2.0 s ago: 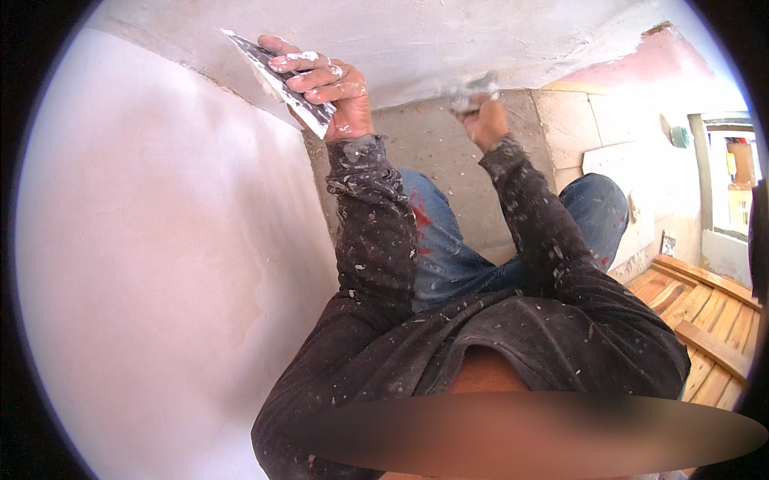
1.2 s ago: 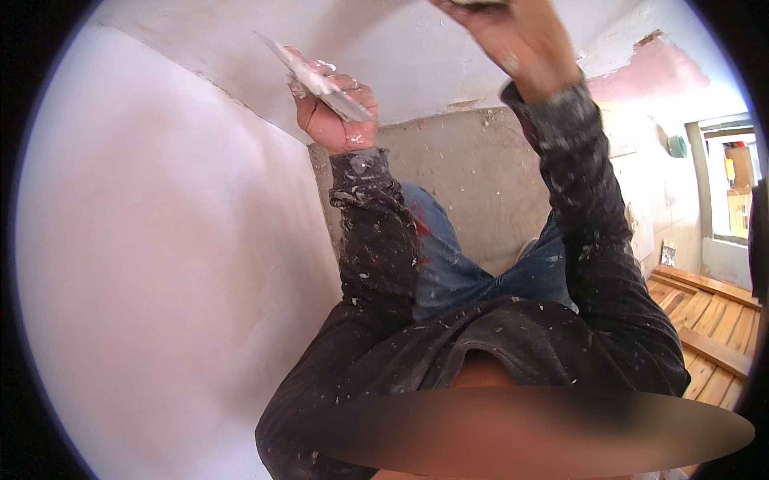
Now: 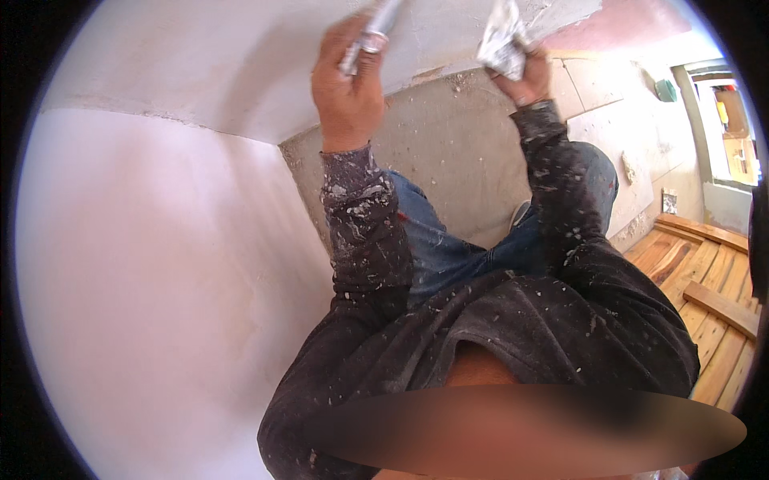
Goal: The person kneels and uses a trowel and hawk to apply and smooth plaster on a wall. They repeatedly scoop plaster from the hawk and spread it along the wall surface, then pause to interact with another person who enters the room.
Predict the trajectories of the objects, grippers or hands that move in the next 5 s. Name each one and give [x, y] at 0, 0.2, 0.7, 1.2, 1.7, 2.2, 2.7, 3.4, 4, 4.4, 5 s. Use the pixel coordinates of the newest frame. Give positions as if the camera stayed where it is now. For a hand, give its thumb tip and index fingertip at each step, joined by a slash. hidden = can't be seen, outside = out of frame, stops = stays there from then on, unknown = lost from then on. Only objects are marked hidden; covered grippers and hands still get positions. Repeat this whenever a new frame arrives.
wide steel plastering blade: [375, 29] [316, 36] [295, 53] [309, 41] [309, 40] [305, 42] [310, 45] [307, 43] [306, 47] [301, 43] [301, 53]
smaller dark steel plastering scraper: [502, 41] [443, 93] [432, 80] [462, 89] [454, 93] [438, 77] [479, 64] [433, 28] [441, 90] [441, 57] [438, 83]
left hand: [375, 41]/[365, 18] [297, 52]/[285, 37] [270, 71]/[260, 60] [279, 59]/[274, 44] [281, 58]/[274, 49] [282, 60]/[272, 46] [282, 59]/[274, 49] [280, 60]/[274, 47] [280, 60]/[267, 51] [274, 64]/[260, 53] [265, 73]/[259, 55]
right hand: [513, 42]/[493, 28] [456, 93]/[444, 88] [439, 86]/[434, 82] [467, 89]/[463, 84] [463, 97]/[461, 91] [438, 74]/[433, 72] [488, 66]/[481, 62] [424, 40]/[439, 24] [449, 85]/[444, 84] [445, 48]/[440, 49] [447, 81]/[440, 77]

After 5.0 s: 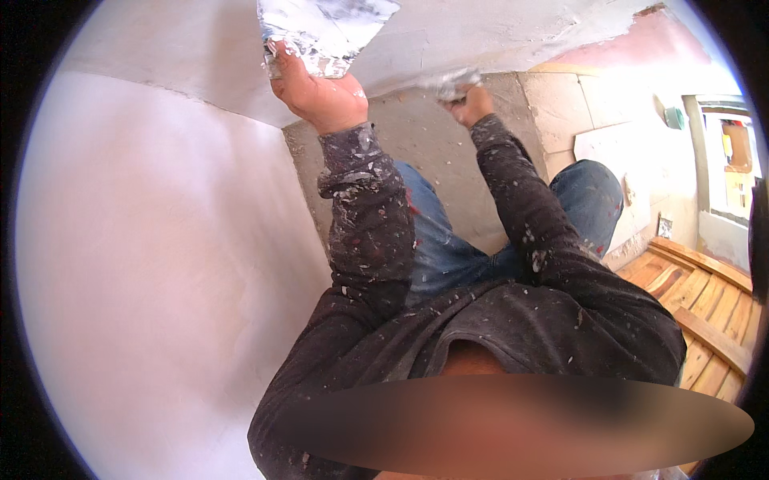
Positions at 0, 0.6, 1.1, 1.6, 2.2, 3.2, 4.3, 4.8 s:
wide steel plastering blade: [322, 31] [303, 37] [393, 22] [438, 2] [366, 8] [352, 21] [352, 11] [362, 13]
smaller dark steel plastering scraper: [452, 84] [423, 50] [482, 63] [515, 45] [480, 92] [502, 41] [490, 82] [522, 33]
left hand: [283, 45]/[279, 29] [277, 51]/[273, 27] [347, 20]/outside [431, 30]/outside [344, 15]/outside [333, 24]/[320, 12] [326, 24]/[314, 13] [324, 25]/[321, 7]
right hand: [461, 83]/[454, 79] [431, 53]/[437, 51] [498, 73]/[474, 38] [552, 40]/[536, 34] [494, 98]/[486, 90] [508, 43]/[505, 39] [505, 76]/[498, 75] [546, 37]/[530, 34]

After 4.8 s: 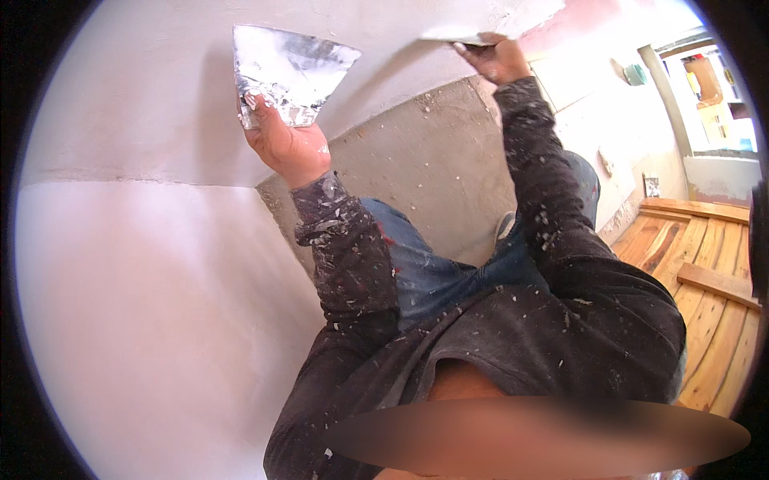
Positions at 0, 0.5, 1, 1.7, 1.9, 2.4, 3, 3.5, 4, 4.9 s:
wide steel plastering blade: [291, 74] [365, 65] [440, 54] [349, 60] [352, 60] [352, 56] [338, 62] [336, 58] [326, 67] [398, 87]
smaller dark steel plastering scraper: [459, 40] [427, 77] [484, 45] [451, 87] [485, 50] [478, 65] [465, 61] [443, 89] [447, 86] [468, 67]
left hand: [258, 99]/[252, 77] [332, 69]/[348, 45] [432, 80]/[430, 46] [342, 67]/[329, 48] [344, 68]/[333, 50] [339, 68]/[327, 50] [328, 70]/[316, 51] [320, 70]/[313, 50] [313, 73]/[304, 52] [356, 78]/[370, 57]
right hand: [483, 37]/[467, 38] [455, 94]/[423, 69] [515, 40]/[494, 39] [466, 80]/[461, 80] [496, 48]/[488, 47] [480, 59]/[476, 57] [458, 62]/[466, 61] [443, 77]/[443, 78] [447, 87]/[451, 84] [500, 94]/[465, 66]

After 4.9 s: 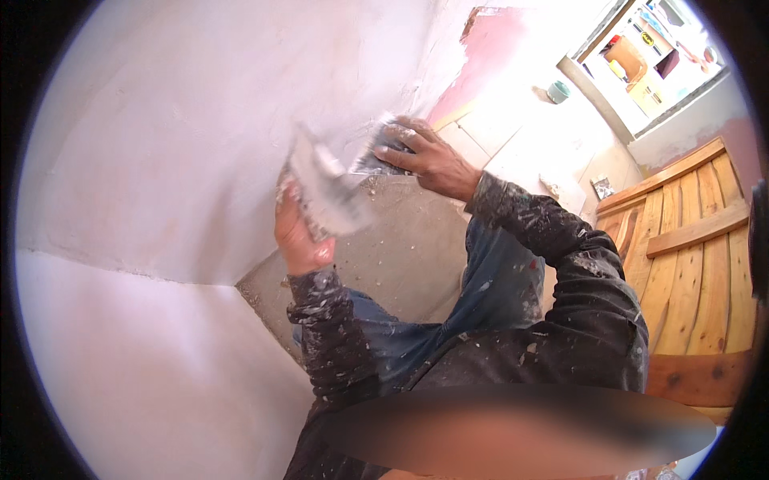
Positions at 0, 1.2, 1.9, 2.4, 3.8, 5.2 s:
wide steel plastering blade: [324, 186] hidden hidden [529, 88] outside [702, 78]
smaller dark steel plastering scraper: [382, 149] hidden hidden [744, 205] [731, 227] hidden
left hand: [289, 187]/[299, 164] [374, 213]/[390, 218] [421, 207]/[436, 225] [530, 71]/[557, 125] outside [702, 74]/[704, 82]

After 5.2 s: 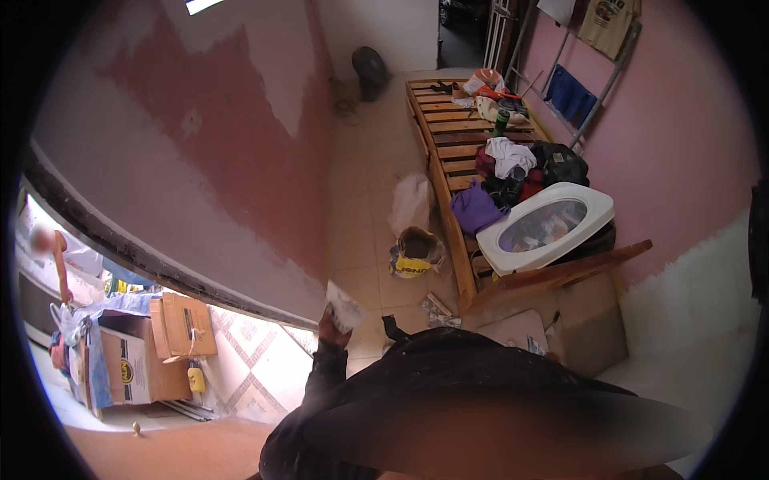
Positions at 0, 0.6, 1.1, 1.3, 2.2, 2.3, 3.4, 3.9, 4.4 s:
wide steel plastering blade: [344, 307] [461, 204] [579, 324] [562, 312] [441, 266] [426, 279] [489, 249] [535, 260] [557, 291]
smaller dark steel plastering scraper: hidden [533, 285] [603, 317] [631, 327] hidden hidden [599, 307] [608, 340] [595, 368]
left hand: [327, 307]/[339, 299] [437, 230]/[431, 203] [559, 342]/[593, 345] [539, 318]/[572, 321] [423, 253]/[439, 247] [411, 267]/[424, 263] [486, 229]/[499, 241] [542, 258]/[568, 264] [582, 281]/[589, 309]
right hand: [535, 360]/[541, 356] [549, 297]/[545, 285] [611, 323]/[602, 298] [618, 344]/[632, 321] [523, 375]/[526, 361] [516, 395]/[523, 384] [605, 320]/[606, 298] [598, 368]/[606, 356] [602, 372]/[600, 361]

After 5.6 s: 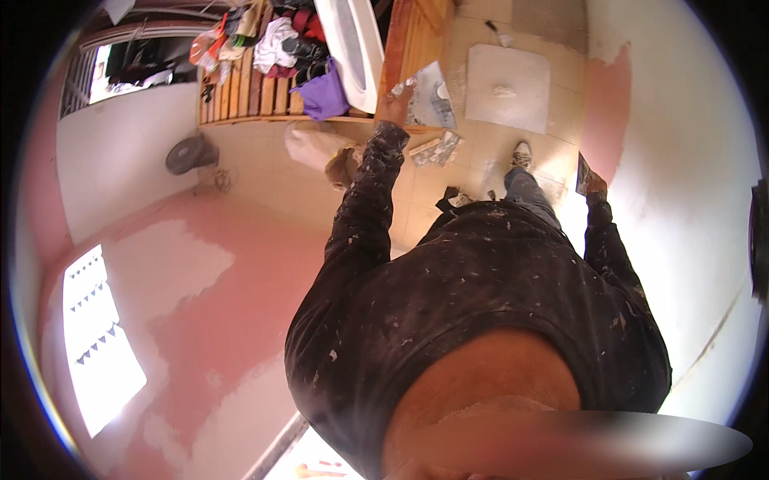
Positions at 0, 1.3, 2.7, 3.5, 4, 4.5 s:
wide steel plastering blade: [427, 98] [330, 62] [427, 67] [470, 97] [505, 126] [475, 196]
smaller dark steel plastering scraper: [583, 175] [501, 111] [521, 59] [524, 262] [459, 273] [424, 279]
lump of white plaster: [503, 91] [490, 99] [500, 41] [475, 82] [522, 114] [512, 177]
left hand: [408, 86]/[412, 89] [340, 65]/[322, 57] [408, 72]/[418, 66] [454, 80]/[472, 76] [505, 105]/[520, 111] [485, 166]/[504, 193]
right hand: [587, 175]/[587, 168] [499, 117]/[496, 111] [531, 80]/[520, 61] [521, 275]/[527, 276] [457, 271]/[459, 270] [418, 282]/[418, 282]

